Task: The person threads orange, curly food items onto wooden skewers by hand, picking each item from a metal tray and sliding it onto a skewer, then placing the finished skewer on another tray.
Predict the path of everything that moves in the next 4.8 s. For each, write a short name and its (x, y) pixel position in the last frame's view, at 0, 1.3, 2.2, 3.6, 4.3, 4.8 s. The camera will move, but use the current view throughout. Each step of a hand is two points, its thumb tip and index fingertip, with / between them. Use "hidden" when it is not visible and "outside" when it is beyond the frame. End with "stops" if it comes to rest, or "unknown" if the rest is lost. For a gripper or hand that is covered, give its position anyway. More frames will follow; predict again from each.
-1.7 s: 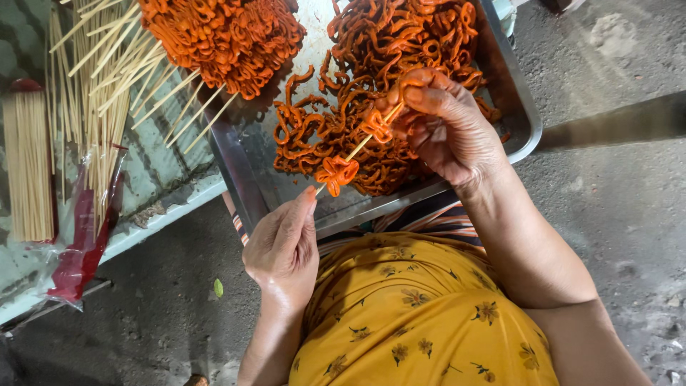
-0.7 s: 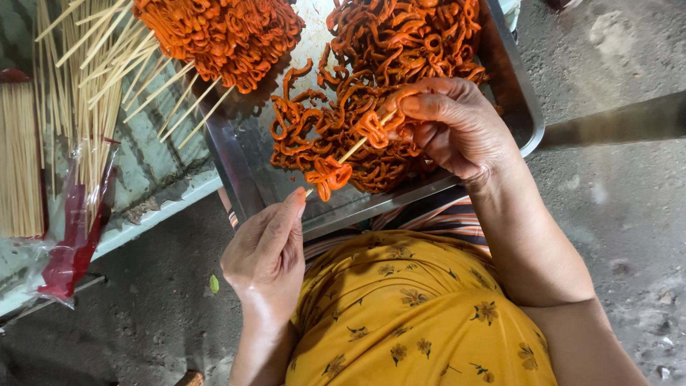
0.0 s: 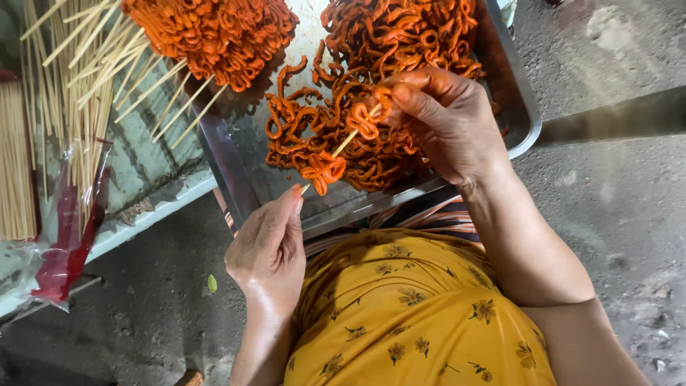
orange curly food strand: (366, 119) (370, 120) (367, 110) (375, 112) (374, 118) (352, 131)
left hand: (300, 201)/(292, 188) (301, 202)/(296, 190) (305, 196)/(299, 182) (306, 197)/(299, 184) (310, 197)/(306, 183) (313, 194)/(307, 177)
right hand: (412, 85)/(395, 78) (403, 104)/(402, 92) (416, 90)/(392, 88) (408, 103)/(407, 87) (391, 88)/(371, 78) (360, 110)/(348, 101)

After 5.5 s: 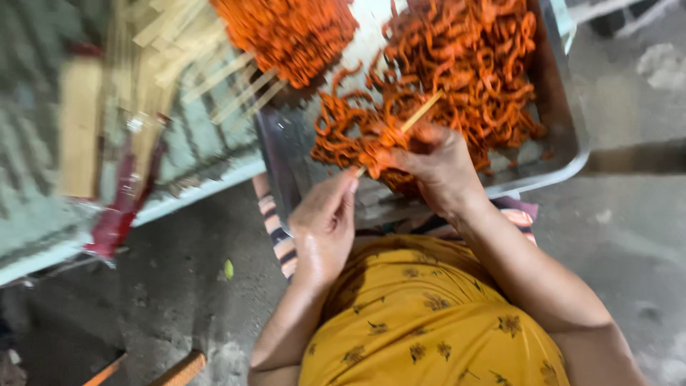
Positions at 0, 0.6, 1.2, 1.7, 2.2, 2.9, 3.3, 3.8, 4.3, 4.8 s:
wooden skewer with orange curly food: (388, 142) (388, 147) (388, 146) (355, 138) (344, 100) (347, 126) (342, 127) (348, 127) (349, 134) (352, 135)
left hand: (353, 185)/(351, 171) (355, 186)/(354, 175) (355, 189)/(353, 178) (328, 182)/(326, 173) (312, 159)/(309, 149) (319, 175)/(318, 165) (319, 175)/(318, 164) (325, 176)/(322, 165) (326, 179)/(323, 167) (330, 179)/(328, 167)
right hand: (378, 152)/(374, 121) (391, 138)/(384, 132) (377, 160)/(375, 133) (402, 156)/(401, 122) (510, 109)/(509, 86) (398, 125)/(385, 115) (404, 120)/(397, 111) (423, 145)/(419, 122) (459, 146)/(458, 124) (443, 146)/(444, 130)

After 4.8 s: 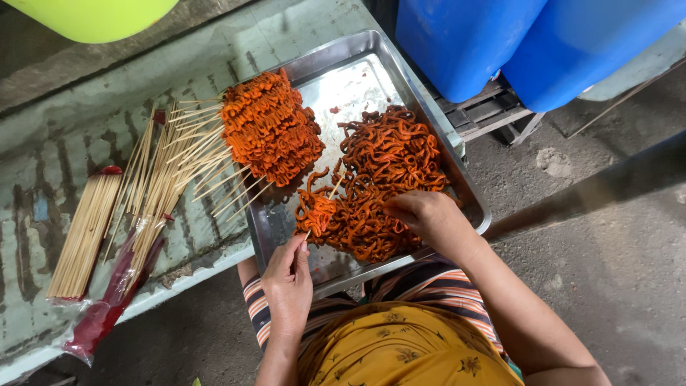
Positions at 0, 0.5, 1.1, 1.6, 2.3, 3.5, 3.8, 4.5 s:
wooden skewer with orange curly food: (320, 211) (322, 213) (329, 215) (343, 216) (343, 213) (338, 217) stops
orange curly food strand: hidden hidden (393, 202) (388, 178) (382, 181) (376, 188) (373, 188) (370, 193)
right hand: (387, 212)/(386, 201) (395, 217)/(385, 202) (404, 208)/(393, 193) (394, 177)/(390, 171) (389, 171)/(383, 166) (385, 181)/(381, 174) (382, 184)/(379, 177) (372, 206)/(368, 187)

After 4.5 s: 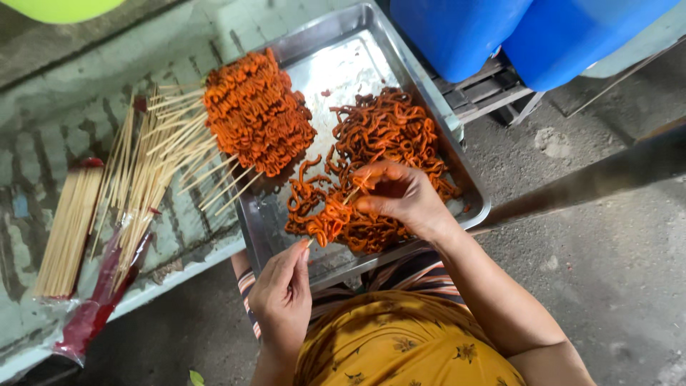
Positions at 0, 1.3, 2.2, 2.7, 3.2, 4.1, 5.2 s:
right hand: (366, 201)/(360, 179) (387, 161)/(380, 159) (376, 176)/(373, 165) (378, 171)/(373, 165) (378, 181)/(374, 172) (368, 186)/(365, 177) (383, 162)/(385, 153)

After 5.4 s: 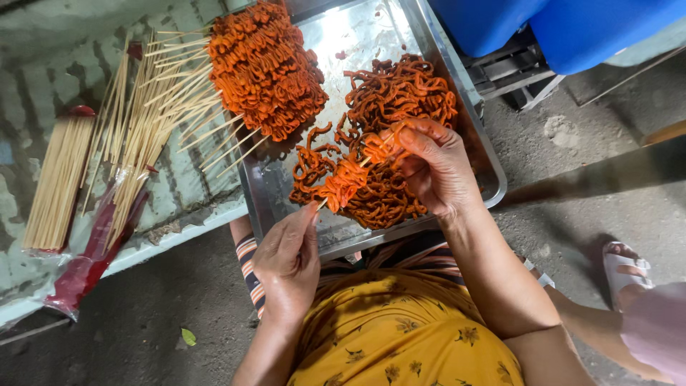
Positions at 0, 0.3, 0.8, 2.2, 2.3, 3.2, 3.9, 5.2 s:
orange curly food strand: (381, 148) (383, 151) (377, 145) (368, 154) (370, 154) (368, 154) (363, 155) (368, 163)
left hand: (313, 218)/(310, 204) (308, 220)/(308, 201) (304, 216)/(302, 203) (308, 216)/(307, 205) (309, 217)/(307, 205) (309, 222)/(305, 211) (305, 220)/(303, 209) (303, 225)/(301, 215)
right hand: (409, 135)/(406, 128) (409, 140)/(404, 130) (415, 133)/(403, 127) (408, 140)/(398, 123) (405, 140)/(391, 131) (400, 147)/(396, 132) (390, 158)/(384, 138) (400, 149)/(397, 140)

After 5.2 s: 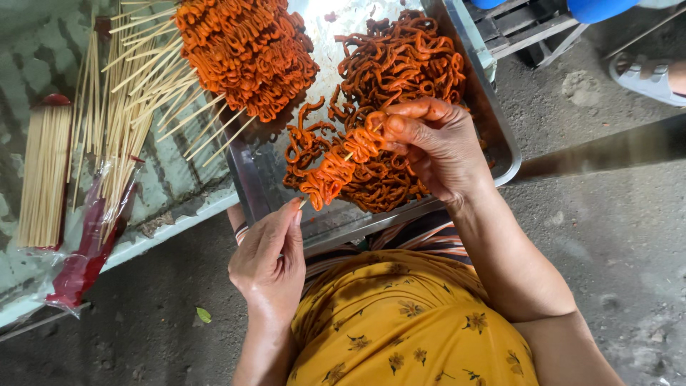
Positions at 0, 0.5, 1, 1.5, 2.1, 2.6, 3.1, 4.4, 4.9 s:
wooden skewer with orange curly food: (341, 165) (338, 169) (351, 160) (345, 154) (350, 150) (345, 154) (346, 153) (341, 153) (335, 155)
orange curly food strand: (366, 139) (363, 145) (363, 148) (359, 137) (364, 133) (358, 133) (358, 136) (346, 145) (341, 143)
left hand: (296, 212)/(292, 202) (296, 214)/(290, 201) (306, 211)/(301, 198) (310, 203)/(302, 190) (314, 205)/(309, 192) (317, 201)/(310, 192) (315, 201)/(307, 191) (313, 201)/(307, 192) (307, 199)/(303, 192)
right hand: (401, 121)/(397, 111) (392, 132)/(392, 120) (382, 140)/(383, 127) (359, 155)/(355, 126) (337, 156)/(330, 131) (366, 140)/(346, 115) (371, 123)/(357, 119) (363, 129)/(348, 111) (366, 150)/(365, 114)

